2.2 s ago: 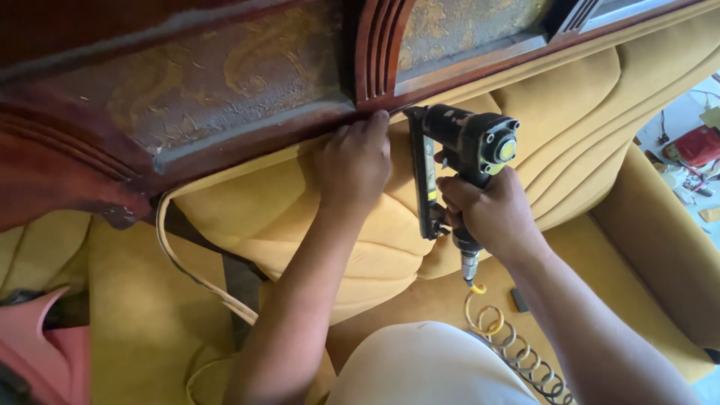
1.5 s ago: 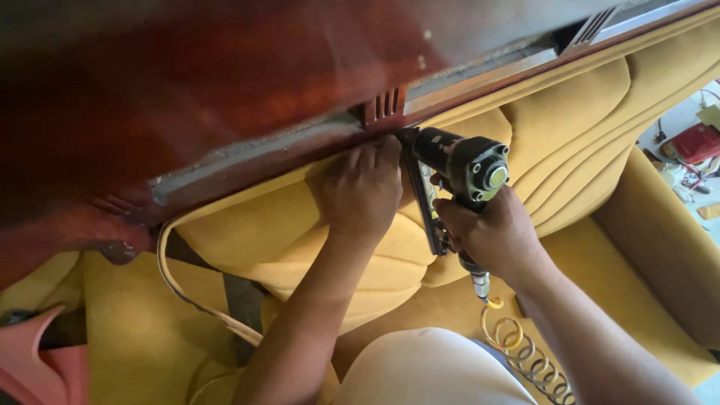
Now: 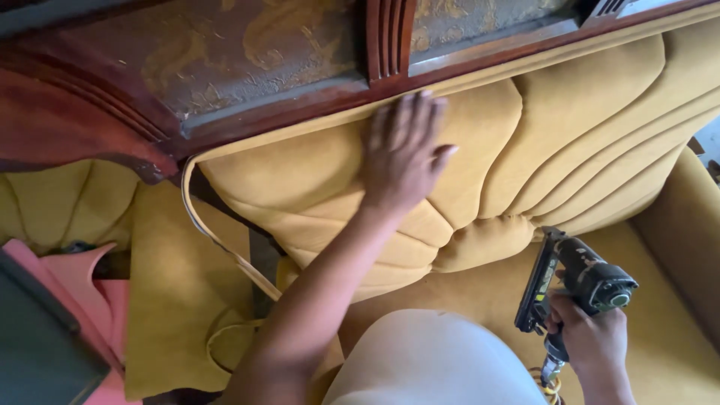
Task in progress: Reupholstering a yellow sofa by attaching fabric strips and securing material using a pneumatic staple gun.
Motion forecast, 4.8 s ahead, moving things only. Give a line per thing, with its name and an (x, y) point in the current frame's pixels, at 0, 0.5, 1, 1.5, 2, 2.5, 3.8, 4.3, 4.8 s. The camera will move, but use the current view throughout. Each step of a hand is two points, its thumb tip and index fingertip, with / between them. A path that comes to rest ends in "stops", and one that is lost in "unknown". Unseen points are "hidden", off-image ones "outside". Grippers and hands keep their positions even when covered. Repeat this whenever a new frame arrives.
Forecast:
black pneumatic staple gun: (574, 290) (551, 279) (560, 282) (565, 291) (583, 286) (597, 244) (534, 131) (521, 130) (521, 150)
long yellow fabric piping strip: (315, 126) (315, 126) (315, 126) (315, 126) (315, 126) (335, 118) (342, 117) (343, 122) (268, 229)
left hand: (454, 146)/(435, 100) (291, 182)/(237, 155) (282, 181)/(249, 158) (509, 136)/(504, 98) (496, 123)/(488, 84) (455, 99)/(457, 73) (456, 101)/(460, 79) (455, 98)/(456, 87) (455, 95)/(453, 77)
right hand: (554, 298)/(556, 276) (535, 290)/(536, 271) (542, 292)/(542, 280) (544, 300)/(544, 306) (565, 294)/(561, 284) (579, 259)/(578, 239) (513, 152)/(516, 131) (504, 148)/(502, 130) (500, 160)/(498, 138)

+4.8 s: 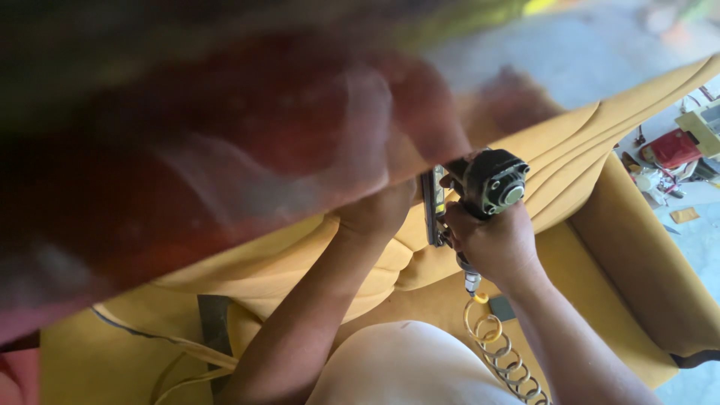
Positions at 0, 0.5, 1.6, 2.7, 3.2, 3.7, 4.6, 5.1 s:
black pneumatic staple gun: (472, 200) (475, 194) (442, 192) (517, 307) (528, 319) (533, 326) (504, 322) (491, 317)
long yellow fabric piping strip: (169, 337) (262, 180) (259, 178) (246, 181) (243, 170) (243, 170) (234, 172) (233, 184)
left hand: (399, 140)/(395, 120) (396, 145)/(398, 123) (377, 146)/(379, 139) (245, 198)/(237, 183) (383, 187)/(334, 141) (440, 169)/(436, 127) (282, 161)/(273, 151) (272, 185)/(262, 174)
right hand: (451, 212)/(447, 184) (461, 218)/(454, 187) (429, 221)/(424, 189) (499, 325)/(501, 296) (511, 339)/(512, 311) (518, 344)/(518, 328) (490, 337)/(489, 318) (482, 334)/(482, 338)

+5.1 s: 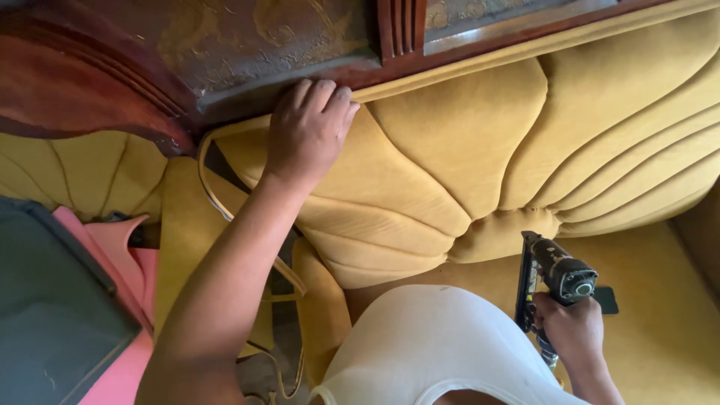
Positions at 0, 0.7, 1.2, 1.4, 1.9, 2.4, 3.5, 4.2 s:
black pneumatic staple gun: (551, 283) (541, 279) (539, 284) (537, 284) (532, 280) (552, 300) (666, 109) (687, 86)
long yellow fabric piping strip: (324, 106) (331, 101) (330, 100) (329, 102) (340, 104) (340, 104) (340, 104) (413, 97)
left hand: (354, 105)/(348, 94) (367, 93)/(353, 91) (364, 89)/(354, 91) (356, 110)/(353, 100) (470, 135)/(431, 80) (559, 120)/(529, 61) (579, 98)/(574, 44) (567, 71)/(570, 34)
right hand: (538, 298)/(538, 304) (528, 296)/(529, 310) (524, 299)/(527, 311) (524, 300)/(525, 311) (522, 302)/(526, 317) (541, 319)/(542, 328) (632, 133)/(630, 115) (651, 118)/(642, 94)

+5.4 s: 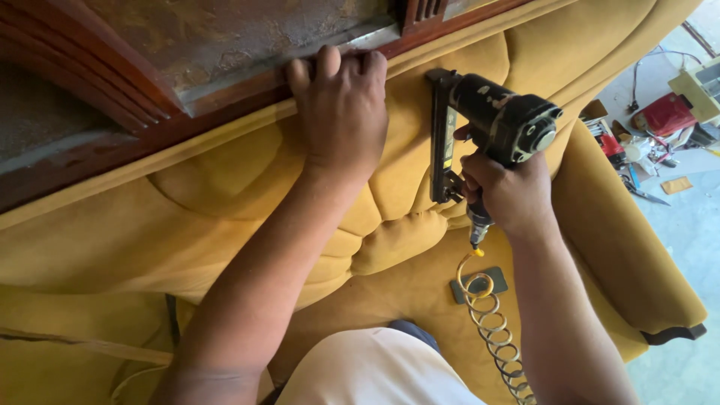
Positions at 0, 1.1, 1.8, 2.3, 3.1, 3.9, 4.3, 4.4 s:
black pneumatic staple gun: (488, 135) (450, 306) (451, 298) stops
long yellow fabric piping strip: (231, 132) (253, 137) (270, 134) (267, 134) stops
left hand: (369, 69)/(373, 72) (395, 101)/(383, 104) (412, 136)/(401, 103) (386, 131)/(381, 93) (387, 98)/(389, 78) (386, 113)/(386, 78) (382, 96)/(371, 77) (382, 92)/(369, 78)
right hand: (468, 164)/(462, 135) (435, 317)/(443, 291) (419, 75)/(422, 61) (400, 102)/(401, 84) (400, 78)/(405, 60) (400, 81)/(404, 67) (409, 81)/(414, 64) (413, 76)/(419, 64)

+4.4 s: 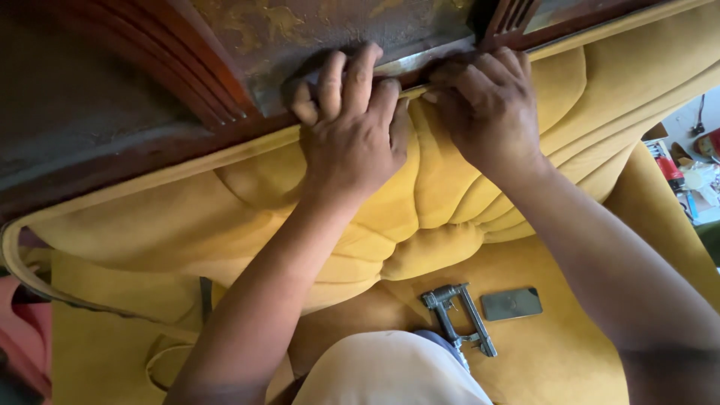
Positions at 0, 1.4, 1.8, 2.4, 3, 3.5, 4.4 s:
black pneumatic staple gun: (458, 318) (458, 318) (458, 318) (458, 318) (458, 318) (454, 325) (488, 308)
long yellow fabric piping strip: (279, 138) (270, 143) (267, 143) (276, 144) (279, 144) (277, 151) (287, 155)
left hand: (400, 108)/(388, 92) (366, 126)/(392, 105) (364, 122)/(386, 101) (432, 146)/(419, 94) (435, 144)/(429, 94) (431, 152)/(428, 100) (444, 157)/(438, 103)
right hand: (433, 94)/(440, 82) (456, 96)/(431, 89) (462, 100)/(436, 85) (462, 117)/(435, 87) (488, 114)/(470, 82) (439, 334)/(455, 326) (475, 324)/(479, 326)

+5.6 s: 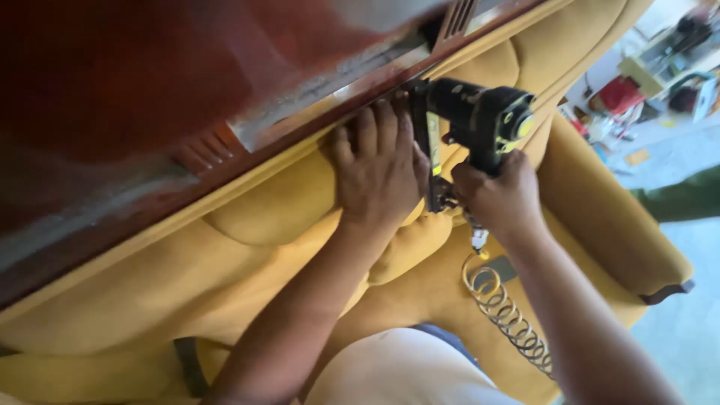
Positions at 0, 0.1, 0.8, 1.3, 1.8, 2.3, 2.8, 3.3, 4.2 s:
black pneumatic staple gun: (466, 137) (465, 138) (472, 151) (461, 154) (453, 153) (449, 165) (432, 170) (433, 169) (420, 176)
long yellow fabric piping strip: (250, 178) (250, 180) (241, 174) (228, 178) (228, 184) (198, 182) (196, 187) (196, 179) (197, 190)
left hand: (416, 148)/(397, 94) (415, 148)/(397, 98) (407, 151)/(385, 99) (409, 158)/(390, 106) (408, 159)/(386, 107) (393, 165)/(363, 109) (385, 170)/(361, 117) (377, 168)/(350, 115) (375, 176)/(352, 126)
right hand: (471, 168)/(460, 157) (457, 170)/(447, 147) (461, 173)/(449, 145) (451, 179)/(442, 163) (445, 182)/(441, 171) (439, 183)/(435, 178) (426, 188)/(416, 168) (424, 187)/(417, 170) (411, 200)/(401, 173)

